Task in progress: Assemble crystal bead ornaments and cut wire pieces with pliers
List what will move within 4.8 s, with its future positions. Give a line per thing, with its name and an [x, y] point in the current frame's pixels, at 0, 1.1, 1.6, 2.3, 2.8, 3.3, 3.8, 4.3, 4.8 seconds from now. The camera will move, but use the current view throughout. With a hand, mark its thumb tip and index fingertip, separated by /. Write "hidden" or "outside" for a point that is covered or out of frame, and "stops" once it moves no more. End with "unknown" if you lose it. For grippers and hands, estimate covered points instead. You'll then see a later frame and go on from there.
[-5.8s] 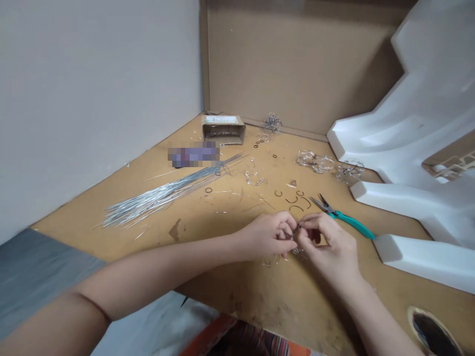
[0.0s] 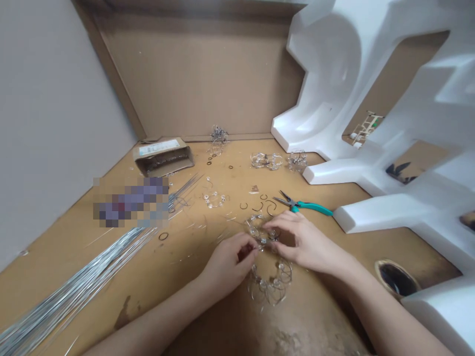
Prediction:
crystal bead and wire ornament: [267, 259] [265, 272] [267, 262] [263, 264] [262, 268] [259, 267] [259, 267] [259, 265] [261, 263]
short dark elastic tie: [258, 210] [258, 210] [261, 219] [268, 239] [262, 246] hidden hidden hidden hidden
left hand: [256, 253]/[258, 257] [254, 256]/[259, 258] [253, 253]/[257, 255] [255, 254]/[262, 249] [251, 255]/[264, 249] [241, 253]/[252, 250] [245, 257]/[241, 268] [236, 263]/[244, 260] [239, 257]/[251, 247]
right hand: [275, 243]/[265, 232] [269, 239]/[265, 238] [262, 208]/[260, 210] [278, 240]/[271, 245] [272, 249]/[266, 257] [268, 247]/[262, 254] [267, 247]/[261, 253] [267, 239]/[262, 242] [264, 242]/[260, 246]

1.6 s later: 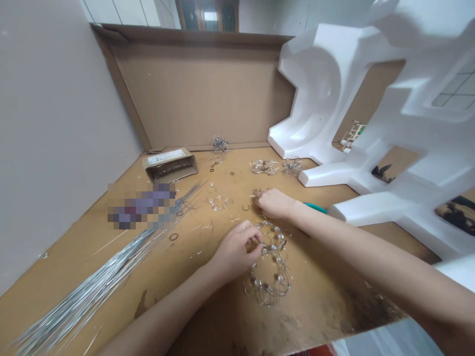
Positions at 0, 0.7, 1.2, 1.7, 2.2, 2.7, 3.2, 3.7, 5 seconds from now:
short dark elastic tie: [263, 218] [269, 233] [265, 241] hidden hidden hidden hidden hidden [256, 233]
left hand: [257, 246]/[261, 247] [259, 247]/[265, 242] [256, 248]/[266, 241] [246, 247]/[256, 244] [250, 250]/[247, 260] [242, 256]/[249, 254] [245, 251]/[255, 242] [255, 239]/[254, 248] [252, 230]/[256, 236]
right hand: [263, 208]/[261, 210] [278, 233]/[272, 238] [273, 242]/[269, 249] [270, 241]/[265, 247] [269, 241]/[264, 246] [269, 234]/[265, 237] [266, 236]/[263, 241] [266, 237]/[263, 240] [259, 229]/[263, 235]

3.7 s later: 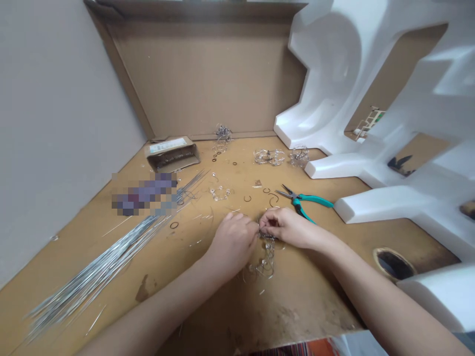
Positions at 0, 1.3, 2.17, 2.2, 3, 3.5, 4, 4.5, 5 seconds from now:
crystal bead and wire ornament: [265, 255] [263, 252] [263, 250] [263, 250] [265, 249] [263, 248] [259, 251] stops
left hand: [254, 231]/[253, 240] [251, 222]/[255, 228] [251, 221]/[259, 219] [252, 222]/[260, 220] [256, 226]/[258, 231] [259, 231]/[260, 221] [255, 231]/[255, 224] [257, 225]/[256, 223] [253, 222]/[255, 221]
right hand: [266, 229]/[263, 233] [258, 222]/[262, 227] [257, 222]/[259, 225] [258, 222]/[259, 225] [258, 224]/[264, 222] [259, 228]/[263, 224] [257, 230]/[262, 227] [264, 221]/[262, 225] [262, 221]/[260, 225]

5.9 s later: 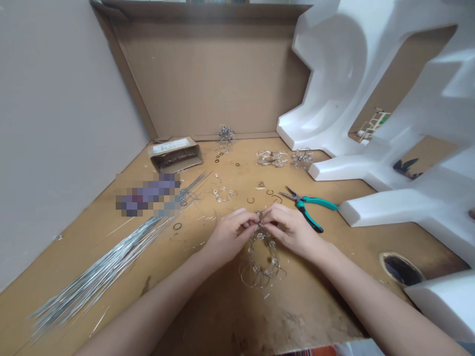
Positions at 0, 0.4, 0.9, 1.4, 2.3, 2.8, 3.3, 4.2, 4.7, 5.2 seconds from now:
crystal bead and wire ornament: [262, 249] [263, 249] [262, 248] [265, 240] [272, 260] [268, 257] [265, 258] [254, 264] [270, 252] [270, 250]
left hand: [256, 226]/[261, 226] [257, 226]/[260, 224] [256, 225]/[257, 228] [245, 215]/[242, 217] [267, 233]/[269, 235] [264, 226]/[263, 228] [265, 226]/[265, 226] [257, 221]/[254, 220] [260, 226]/[265, 226] [258, 225]/[262, 225]
right hand: [266, 224]/[264, 228] [267, 223]/[265, 228] [267, 225]/[265, 229] [281, 228]/[283, 228] [264, 234]/[267, 230] [264, 233]/[264, 232] [265, 231]/[264, 229] [262, 232]/[263, 233] [262, 227]/[262, 229] [263, 225]/[263, 227]

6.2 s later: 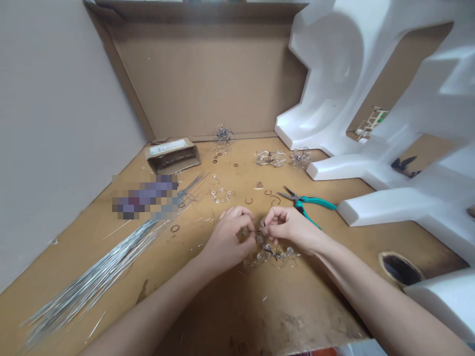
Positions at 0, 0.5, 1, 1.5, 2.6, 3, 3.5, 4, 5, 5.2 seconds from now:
crystal bead and wire ornament: [269, 251] [267, 253] [265, 257] [262, 254] [264, 248] [262, 246] [263, 240] [261, 238] [260, 244] [259, 242]
short dark elastic tie: [260, 231] [261, 235] [262, 228] [262, 229] [259, 220] [257, 221] [260, 220] [262, 225] hidden hidden
left hand: [251, 236]/[257, 235] [262, 236]/[260, 233] [259, 235]/[262, 242] [262, 230]/[259, 228] [257, 222]/[259, 218] [253, 223]/[256, 224] [250, 220]/[249, 222] [245, 214]/[244, 214] [247, 241]/[252, 245] [250, 236]/[252, 238]
right hand: [263, 231]/[267, 227] [263, 238]/[266, 232] [265, 232]/[269, 228] [266, 234]/[272, 228] [265, 221]/[265, 224] [265, 224]/[265, 227] [272, 222]/[275, 222] [293, 215]/[280, 214] [276, 211]/[273, 212] [274, 211]/[273, 215]

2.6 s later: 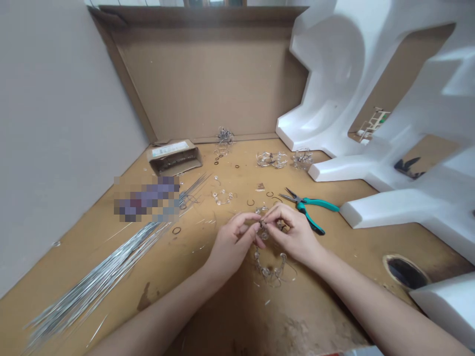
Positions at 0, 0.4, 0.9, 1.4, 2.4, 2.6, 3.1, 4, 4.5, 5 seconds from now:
crystal bead and wire ornament: [267, 250] [265, 249] [266, 242] [263, 240] [263, 246] [261, 245] [257, 243] [256, 248] [249, 238] [246, 231]
left hand: [260, 224]/[261, 220] [255, 225]/[259, 226] [253, 222]/[252, 224] [247, 216]/[246, 216] [250, 243]/[255, 247] [253, 238]/[254, 241] [249, 230]/[249, 234] [248, 226]/[250, 230] [238, 216]/[237, 220] [236, 212]/[234, 216]
right hand: [268, 223]/[268, 226] [267, 226]/[268, 229] [275, 224]/[278, 225] [295, 217]/[282, 215] [278, 213]/[275, 214] [276, 213]/[275, 217] [271, 221]/[271, 225] [268, 225]/[268, 228] [269, 220]/[266, 213] [263, 233]/[265, 236]

